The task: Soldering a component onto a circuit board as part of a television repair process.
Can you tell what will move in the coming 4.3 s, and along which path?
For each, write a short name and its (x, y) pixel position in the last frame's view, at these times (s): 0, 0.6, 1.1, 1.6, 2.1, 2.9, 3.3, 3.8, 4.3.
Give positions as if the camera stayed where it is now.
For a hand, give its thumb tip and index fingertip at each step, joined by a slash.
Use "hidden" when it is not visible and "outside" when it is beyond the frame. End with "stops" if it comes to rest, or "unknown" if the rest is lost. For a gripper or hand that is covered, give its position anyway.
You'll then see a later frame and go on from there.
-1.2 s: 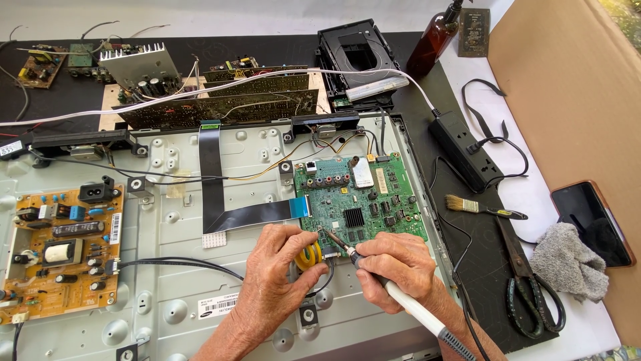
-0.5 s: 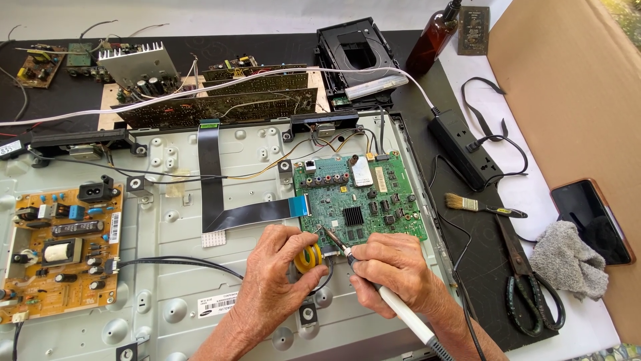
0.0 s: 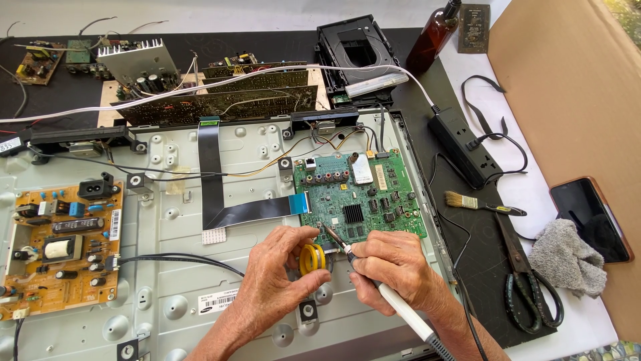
yellow solder wire spool: (312, 260) (318, 264) (319, 265) (305, 241) (306, 244) (308, 247) (308, 248) (308, 246) (302, 232)
left hand: (329, 276)/(320, 238) (330, 283)/(323, 235) (331, 284)/(323, 237) (320, 255)/(300, 219) (320, 260)/(303, 225) (321, 262)/(305, 226) (321, 263)/(306, 227) (322, 262)/(305, 227) (315, 246)/(299, 220)

